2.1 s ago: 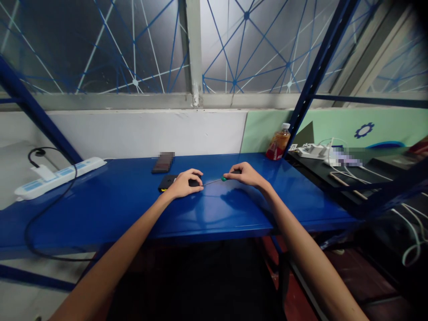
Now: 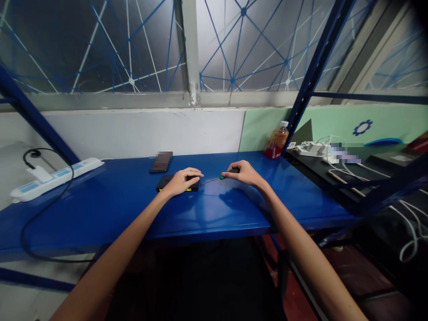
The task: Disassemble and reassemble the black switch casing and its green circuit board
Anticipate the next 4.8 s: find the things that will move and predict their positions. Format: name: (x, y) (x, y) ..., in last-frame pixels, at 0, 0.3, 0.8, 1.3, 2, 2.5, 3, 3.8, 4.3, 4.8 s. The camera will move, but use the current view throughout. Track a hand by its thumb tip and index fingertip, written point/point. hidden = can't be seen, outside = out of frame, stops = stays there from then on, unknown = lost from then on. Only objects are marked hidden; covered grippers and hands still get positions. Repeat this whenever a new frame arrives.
left hand: (201, 178)/(204, 178) (200, 180)/(204, 179) (200, 180)/(204, 180) (200, 180)/(204, 182) (198, 192)/(204, 180) (198, 190)/(202, 177) (203, 190)/(206, 172) stops
right hand: (222, 174)/(228, 177) (221, 176)/(227, 179) (221, 176)/(227, 179) (221, 177)/(227, 180) (221, 175)/(231, 184) (223, 183)/(231, 187) (229, 186)/(232, 185) (229, 179)/(234, 185) (229, 181)/(233, 186) (230, 186)/(234, 184)

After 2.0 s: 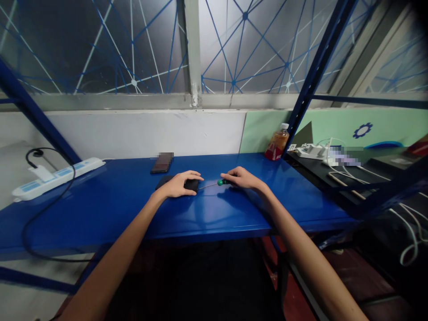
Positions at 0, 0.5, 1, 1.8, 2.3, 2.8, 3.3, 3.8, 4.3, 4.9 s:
right hand: (222, 176)/(231, 185) (223, 184)/(231, 189) (229, 187)/(232, 187) (230, 180)/(235, 186) (230, 183)/(234, 187) (230, 188)/(234, 186) stops

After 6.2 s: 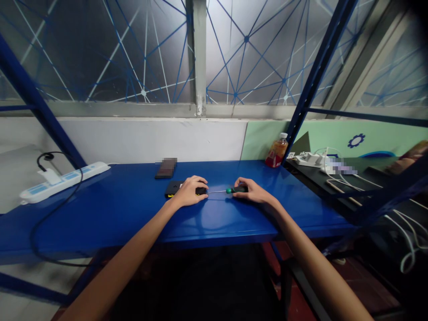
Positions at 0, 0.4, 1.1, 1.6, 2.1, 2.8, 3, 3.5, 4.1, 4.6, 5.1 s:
left hand: (208, 195)/(209, 192) (208, 195)/(210, 192) (209, 195)/(210, 192) (208, 196)/(209, 181) (208, 199)/(210, 181) (208, 199)/(210, 183) (208, 199)/(210, 183) (208, 199)/(210, 184) (208, 200)/(210, 185) (208, 200)/(211, 185) (208, 199)/(211, 182)
right hand: (233, 195)/(235, 190) (232, 190)/(236, 193) (232, 188)/(238, 198) (232, 182)/(239, 188) (229, 186)/(237, 190) (229, 186)/(237, 191) (229, 186)/(237, 191) (230, 189)/(236, 189) (227, 192)/(232, 187) stops

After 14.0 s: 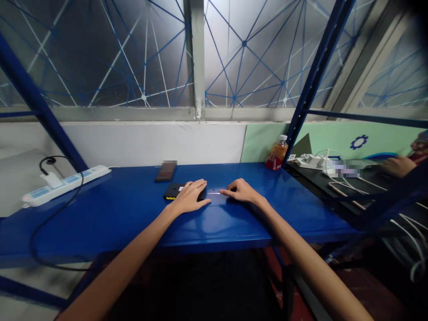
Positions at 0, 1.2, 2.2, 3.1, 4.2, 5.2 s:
right hand: (221, 190)/(235, 198) (218, 195)/(231, 200) (224, 202)/(229, 198) (220, 195)/(230, 197) (222, 192)/(232, 197) (222, 198)/(231, 196)

